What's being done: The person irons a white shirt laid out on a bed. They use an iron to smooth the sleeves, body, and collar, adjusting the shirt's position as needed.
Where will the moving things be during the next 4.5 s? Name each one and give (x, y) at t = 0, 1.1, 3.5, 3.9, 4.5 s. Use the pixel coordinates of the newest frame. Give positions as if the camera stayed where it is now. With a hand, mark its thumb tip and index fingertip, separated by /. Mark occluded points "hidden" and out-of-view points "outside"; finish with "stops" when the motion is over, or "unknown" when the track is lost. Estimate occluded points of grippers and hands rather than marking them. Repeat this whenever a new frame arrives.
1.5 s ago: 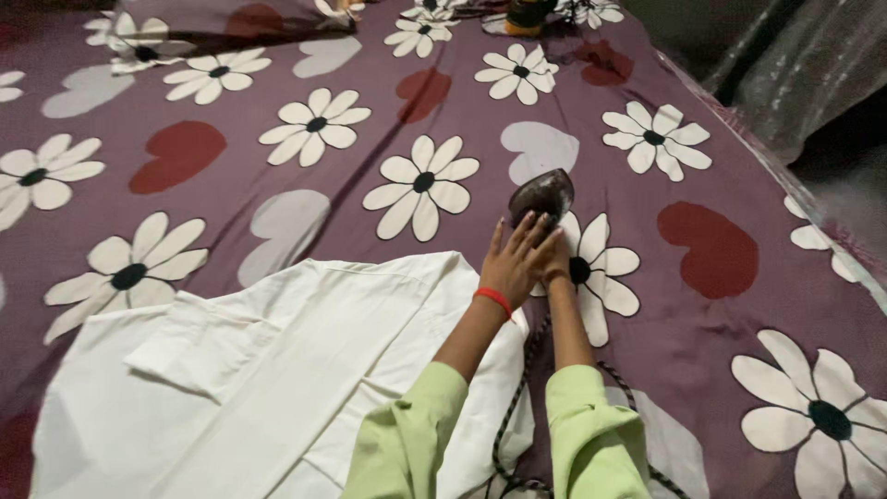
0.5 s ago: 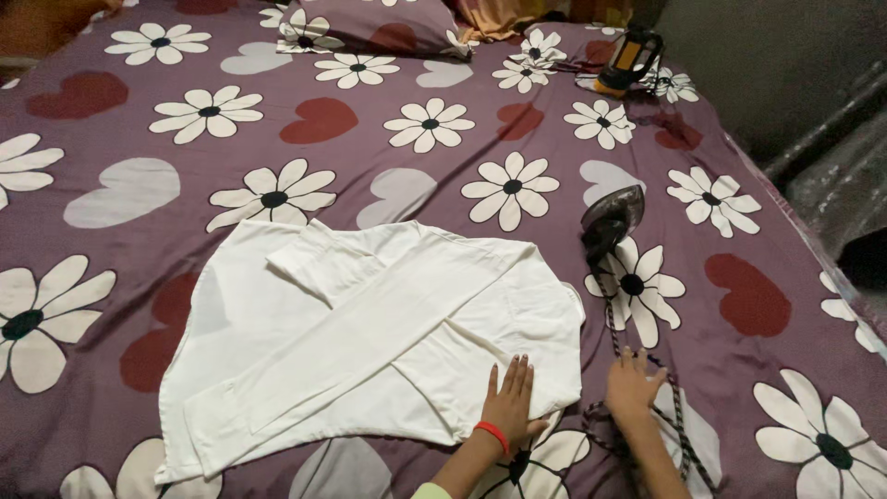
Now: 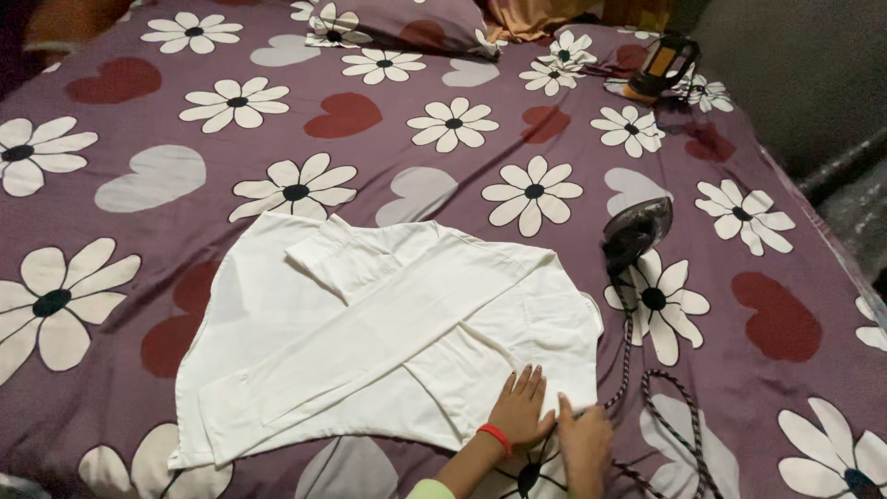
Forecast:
white shirt: (395, 337) (399, 330) (707, 203) (703, 215) (395, 314)
left hand: (550, 412)/(540, 375) (526, 292)/(529, 285) outside outside (310, 192)/(309, 180)
right hand: (563, 394)/(587, 413) (520, 425)/(538, 431) unknown

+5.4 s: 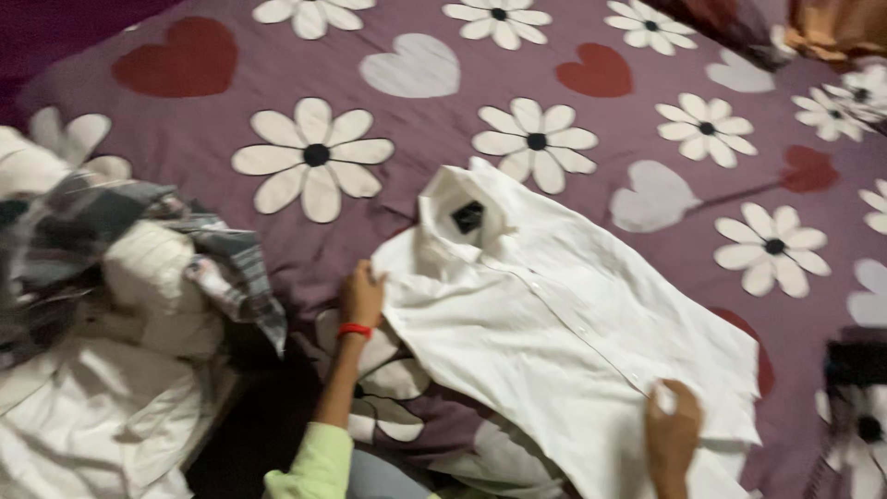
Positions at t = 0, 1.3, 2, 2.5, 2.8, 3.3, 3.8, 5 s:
white shirt: (568, 326) (553, 324) (564, 332) (587, 320) (584, 320) (595, 329) (580, 327) (588, 317)
left hand: (388, 271)/(372, 268) (539, 194)/(544, 180) (568, 298)/(574, 258) (409, 284)/(369, 274) (385, 264)/(370, 264) (409, 272)/(398, 252) (633, 314)/(630, 277) (777, 490)/(789, 481)
right hand: (654, 389)/(664, 385) (770, 347)/(769, 361) (771, 340)/(783, 348) (650, 442)/(671, 418) outside outside (711, 375)/(737, 357) (795, 462)/(800, 455)

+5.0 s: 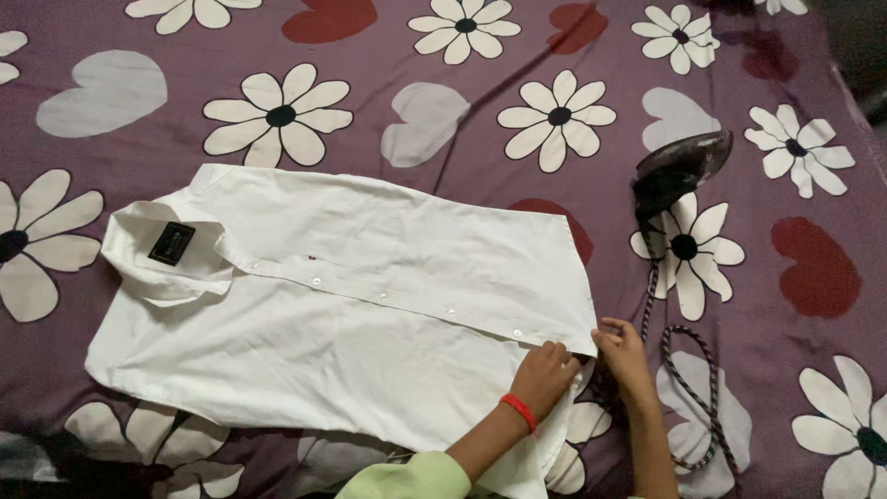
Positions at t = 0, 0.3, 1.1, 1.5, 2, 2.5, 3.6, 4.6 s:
white shirt: (353, 302) (351, 306) (355, 306) (353, 297) (347, 309) (342, 318) stops
black corded iron: (679, 172) (679, 172) (679, 172) (679, 172) (679, 172) (679, 172) (665, 358) (455, 408)
left hand: (567, 375)/(574, 362) (576, 375)/(580, 368) (544, 410)/(542, 373) (542, 434)/(541, 384) (552, 420)/(560, 395) (570, 381)/(578, 357) (566, 422)/(572, 394) (397, 446)/(402, 403)
right hand: (595, 334)/(602, 323) (591, 332)/(595, 320) (578, 366)/(592, 364) (587, 350)/(599, 351) (583, 386)/(582, 363) (659, 251)/(682, 248) (643, 304)/(648, 308) (508, 361)/(532, 368)

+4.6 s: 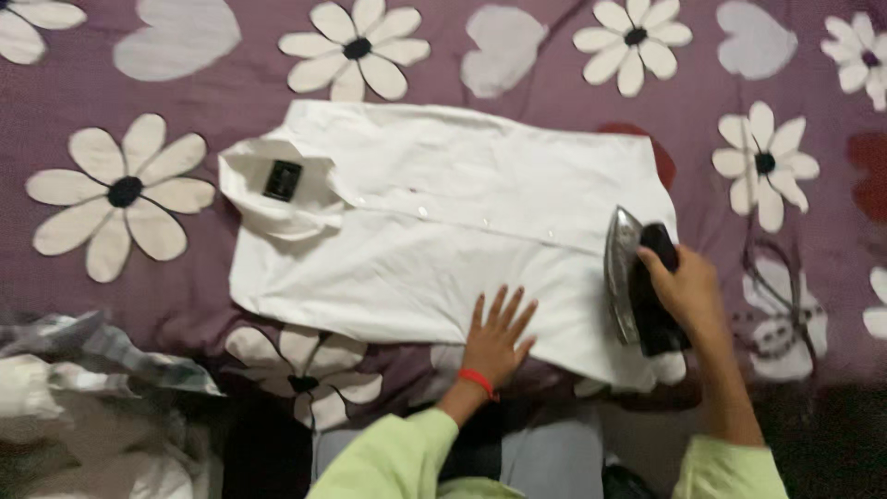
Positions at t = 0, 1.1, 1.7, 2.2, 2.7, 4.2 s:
black corded iron: (642, 284) (664, 355) (719, 331) (729, 339) (739, 336) (665, 311)
left hand: (532, 338)/(534, 300) (594, 288)/(601, 254) (591, 296)/(596, 260) (596, 300)/(599, 264) (599, 302)/(603, 265) (587, 297)/(592, 259)
right hand: (641, 251)/(660, 257) (632, 282)/(649, 247) (694, 263)/(713, 231) (704, 264)/(719, 235) (704, 262)/(723, 231) (646, 257)/(647, 216)

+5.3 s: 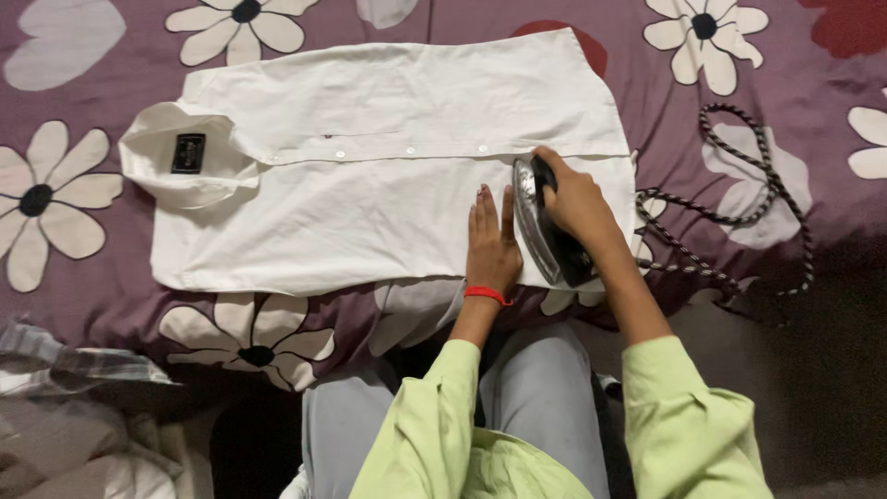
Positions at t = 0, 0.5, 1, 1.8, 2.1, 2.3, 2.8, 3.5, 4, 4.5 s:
black corded iron: (552, 222) (572, 236) (594, 240) (594, 249) (580, 249) (578, 242) (561, 245) (546, 233) (530, 218) (530, 236)
left hand: (503, 236)/(505, 187) (506, 237)/(481, 189) (501, 241)/(491, 198) (495, 244)/(490, 199) (503, 238)/(495, 198) (504, 237)/(495, 197) (506, 232)/(499, 194) (493, 227)/(476, 189) (486, 230)/(470, 192) (481, 228)/(465, 190)
right hand: (547, 189)/(540, 147) (584, 208)/(578, 162) (611, 210)/(617, 166) (604, 215)/(604, 169) (583, 224)/(577, 177) (584, 212)/(579, 167) (560, 214)/(554, 170) (547, 207)/(534, 162) (533, 184)/(524, 144) (523, 208)/(522, 162)

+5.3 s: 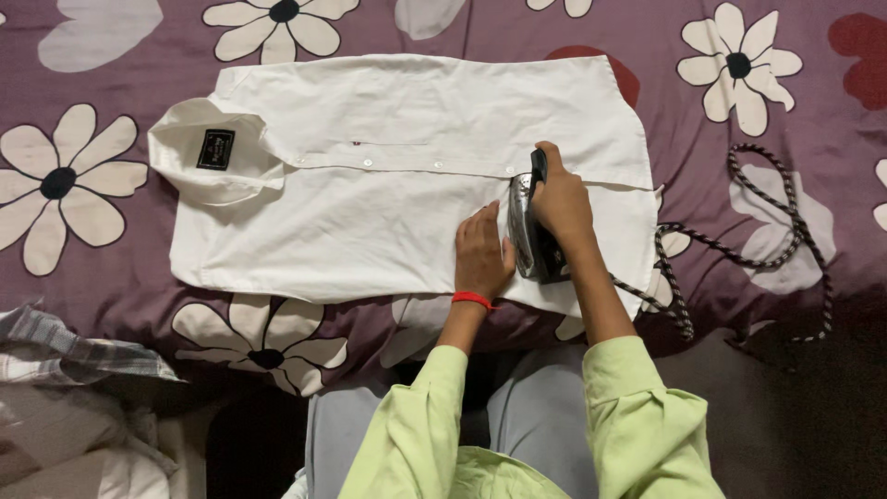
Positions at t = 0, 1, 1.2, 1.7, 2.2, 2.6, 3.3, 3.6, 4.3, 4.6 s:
black corded iron: (538, 222) (529, 251) (525, 241) (531, 247) (569, 263) (569, 262) (599, 267) (592, 261) (643, 247) (633, 282)
left hand: (505, 240)/(494, 202) (507, 244)/(502, 207) (504, 241)/(498, 204) (505, 257)/(494, 219) (381, 269)/(361, 228) (327, 267)/(308, 230) (424, 251)/(388, 209) (529, 250)/(535, 213) (525, 245)/(531, 207) (523, 245)/(527, 209)
right hand: (541, 186)/(543, 144) (524, 217)/(525, 172) (522, 205)/(519, 164) (530, 212)/(527, 169) (582, 228)/(584, 179) (587, 228)/(589, 180) (615, 234)/(620, 187) (608, 235)/(611, 187) (670, 213)/(680, 171) (655, 254)/(669, 210)

